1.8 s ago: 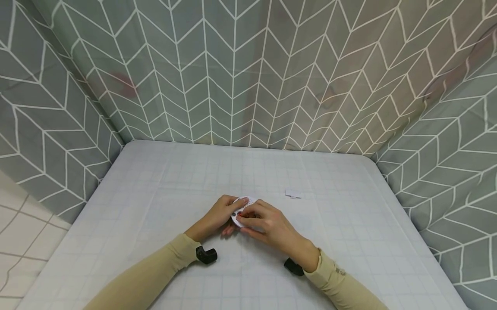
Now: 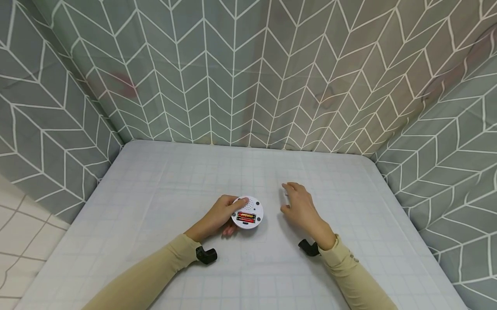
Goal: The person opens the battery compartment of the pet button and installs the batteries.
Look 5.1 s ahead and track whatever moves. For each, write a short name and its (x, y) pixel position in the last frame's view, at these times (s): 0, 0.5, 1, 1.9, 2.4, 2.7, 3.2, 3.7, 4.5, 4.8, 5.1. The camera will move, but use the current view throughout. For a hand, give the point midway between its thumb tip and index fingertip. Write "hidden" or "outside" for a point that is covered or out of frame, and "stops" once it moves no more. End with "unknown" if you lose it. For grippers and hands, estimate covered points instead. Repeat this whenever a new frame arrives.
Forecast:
small white battery cover: (287, 194) (288, 195) (287, 198) (274, 199) (267, 202) (261, 208) (260, 208) (258, 210) (255, 213) (254, 214) (251, 217)
right hand: (284, 197) (289, 201) (286, 201) (267, 198) (261, 202) (256, 209) (256, 210) (255, 212) (252, 216) (251, 217) (249, 220)

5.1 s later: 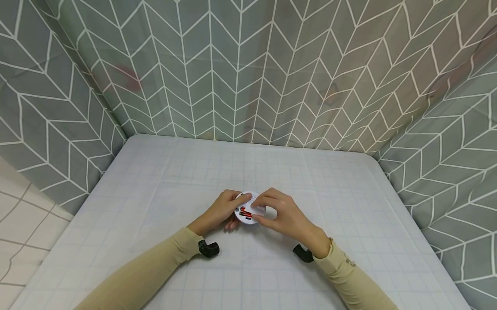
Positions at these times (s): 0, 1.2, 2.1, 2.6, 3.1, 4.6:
round white and blue pet button: (248, 209) (248, 209) (250, 208) (250, 207) (250, 208) (256, 203)
right hand: (252, 214) (247, 218) (248, 208) (249, 210) (256, 209) (262, 202)

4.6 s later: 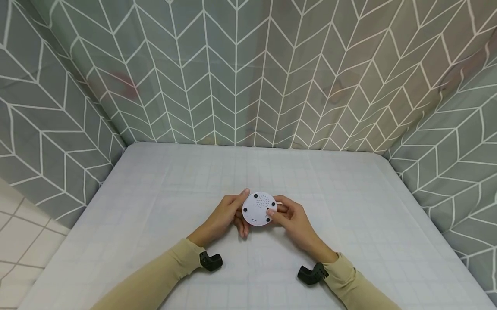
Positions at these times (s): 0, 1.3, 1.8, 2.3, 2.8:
round white and blue pet button: (259, 209) (256, 199) (255, 200) (255, 205) (256, 206)

